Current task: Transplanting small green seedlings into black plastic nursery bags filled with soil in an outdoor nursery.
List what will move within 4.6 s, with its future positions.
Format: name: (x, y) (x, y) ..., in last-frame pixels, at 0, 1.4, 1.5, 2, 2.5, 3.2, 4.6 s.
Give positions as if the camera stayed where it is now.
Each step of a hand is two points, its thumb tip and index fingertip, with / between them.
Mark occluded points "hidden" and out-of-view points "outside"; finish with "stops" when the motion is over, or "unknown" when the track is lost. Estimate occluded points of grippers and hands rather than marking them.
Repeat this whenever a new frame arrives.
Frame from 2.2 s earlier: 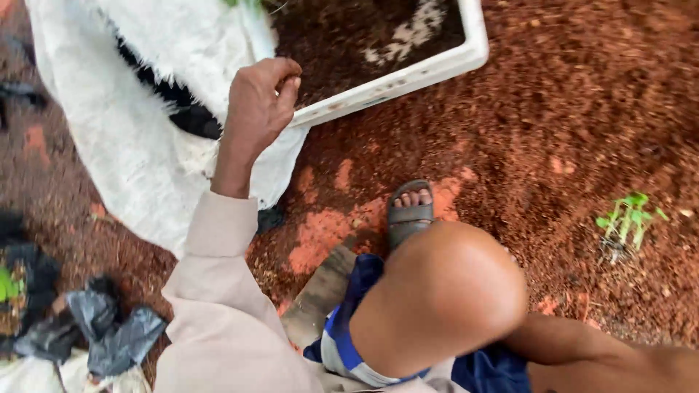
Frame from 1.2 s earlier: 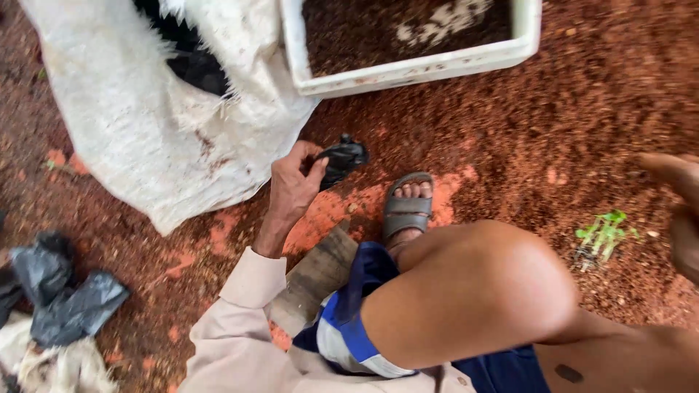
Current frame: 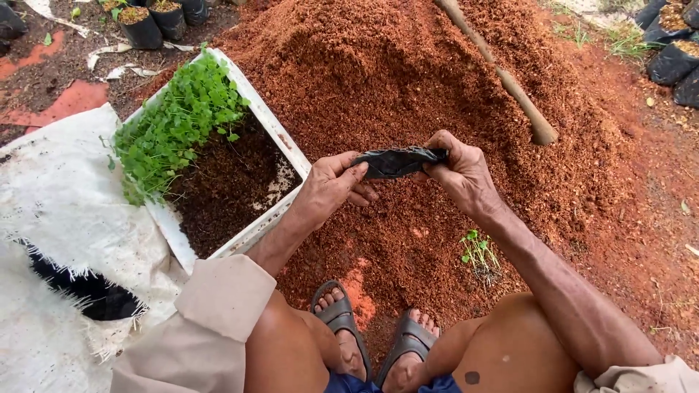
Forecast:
black plastic nursery bag: (395, 163) (391, 185) (391, 186) (394, 186) (381, 196) (380, 199) (370, 203)
left hand: (363, 163)/(374, 170) (374, 178)/(377, 177) (372, 180)/(377, 180) (363, 183)/(372, 177) (356, 179)/(359, 182) (358, 183)/(360, 184) (355, 184)/(379, 178)
right hand: (427, 165)/(422, 160) (415, 180)/(406, 171) (415, 179)/(406, 171) (429, 167)/(419, 164) (423, 178)/(406, 179) (405, 194)/(392, 181) (436, 190)/(400, 193)

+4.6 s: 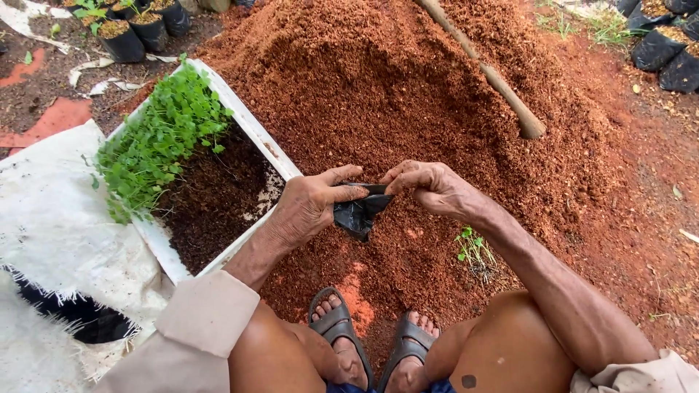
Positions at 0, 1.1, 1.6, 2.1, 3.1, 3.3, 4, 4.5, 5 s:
black plastic nursery bag: (359, 211) (358, 206) (365, 209) (363, 204) (354, 202) (362, 213) (368, 239) (369, 238) (363, 228)
left hand: (343, 193)/(367, 184) (333, 201)/(353, 180) (340, 205)/(365, 186) (353, 214)/(364, 184) (337, 208)/(347, 193) (332, 217)/(345, 206) (349, 238)/(358, 234) (350, 240)/(360, 232) (352, 240)/(358, 225)
right hand: (425, 191)/(389, 197) (380, 211)/(369, 199) (375, 226)/(363, 212) (379, 225)/(365, 215) (390, 220)/(361, 217) (412, 157)/(395, 144) (364, 191)/(362, 175) (387, 211)/(392, 203) (366, 228)/(363, 217)

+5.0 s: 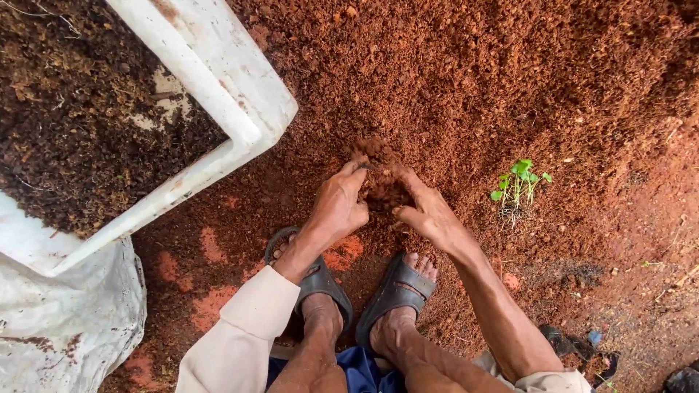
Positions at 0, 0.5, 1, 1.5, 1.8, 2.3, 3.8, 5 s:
black plastic nursery bag: (379, 182) (382, 194) (381, 193) (379, 194) (380, 188) (384, 190) (379, 197) (314, 181)
left hand: (358, 203)/(370, 170) (352, 202)/(367, 178) (354, 203)/(357, 201) (355, 201)/(367, 185) (368, 188)/(375, 168) (358, 201)/(372, 182) (352, 208)/(366, 187) (288, 211)/(298, 193)
right hand: (393, 217)/(386, 168) (479, 166)/(468, 132) (521, 92)/(556, 37) (465, 159)/(468, 125) (435, 207)/(419, 163) (410, 225)/(387, 193) (404, 225)/(388, 184) (363, 202)/(381, 232)

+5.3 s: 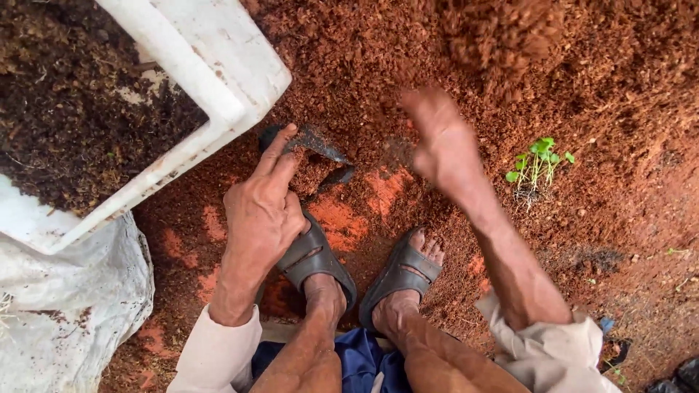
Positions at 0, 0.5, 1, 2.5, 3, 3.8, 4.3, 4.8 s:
black plastic nursery bag: (311, 159) (382, 174) (397, 156) (400, 151) (390, 155) (381, 151) stops
left hand: (281, 195)/(292, 174) (358, 190)/(375, 173) (367, 179)/(383, 155) (391, 167)/(386, 132) (375, 160)/(367, 131) (361, 159)/(360, 130) (356, 149)/(364, 132) (371, 158)/(366, 132)
right hand: (407, 102)/(430, 84) (413, 187)/(406, 148) (431, 190)/(417, 157) (420, 157)/(418, 116) (428, 184)/(400, 162) (468, 135)/(469, 109) (387, 200)/(373, 156) (393, 178)/(387, 175)

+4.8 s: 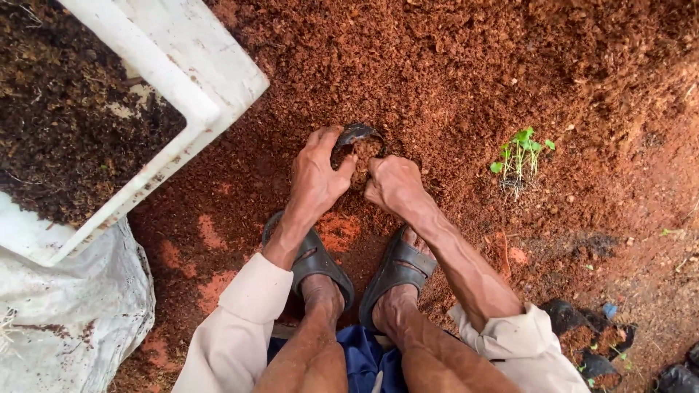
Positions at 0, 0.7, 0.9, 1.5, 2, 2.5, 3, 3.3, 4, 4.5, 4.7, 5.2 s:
small green seedling: hidden hidden (535, 159) (541, 165) (615, 182) (536, 174) (483, 161) (439, 170) (401, 186) (397, 188) (395, 199) (393, 205)
left hand: (350, 159)/(344, 134) (331, 150)/(342, 131) (333, 150)/(346, 130) (333, 156)/(344, 137) (338, 158)/(343, 132) (339, 162)/(344, 130) (348, 159)/(343, 126) (407, 184)/(414, 178) (411, 200)/(414, 193) (407, 206)/(407, 198) (403, 219)/(405, 207) (395, 227)/(399, 215)
right hand: (379, 178)/(373, 175) (540, 202)/(534, 187) (540, 194)/(541, 179) (553, 197)/(551, 190) (600, 207)/(605, 203) (525, 201)/(523, 200) (474, 198)/(466, 177) (441, 203)/(438, 199) (510, 197)/(512, 181) (573, 209)/(573, 187) (555, 204)/(555, 187) (550, 173)/(552, 166)

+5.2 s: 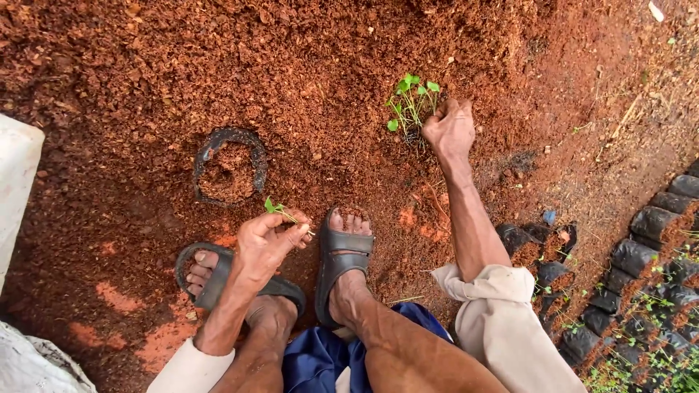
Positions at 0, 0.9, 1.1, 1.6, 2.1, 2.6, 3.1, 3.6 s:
small green seedling: (285, 214) (286, 214) (289, 211) (288, 207) (282, 204) (243, 215) (216, 193) (220, 187)
small green seedling: (434, 99) (296, 189) (292, 194) (278, 196) (272, 196) (232, 214) (210, 192) (217, 185)
left hand: (300, 234)/(300, 220) (306, 229)/(302, 218) (303, 224)/(302, 213) (303, 220)/(300, 214) (304, 218)/(296, 202) (253, 216)/(255, 208) (219, 192)/(221, 182) (225, 190)/(224, 174)
right hand: (445, 113)/(443, 106) (335, 219)/(331, 220) (336, 221)/(328, 219) (326, 224)/(316, 217) (318, 219)/(306, 205) (320, 195)/(299, 176) (314, 149)/(299, 130) (267, 215)/(241, 188)

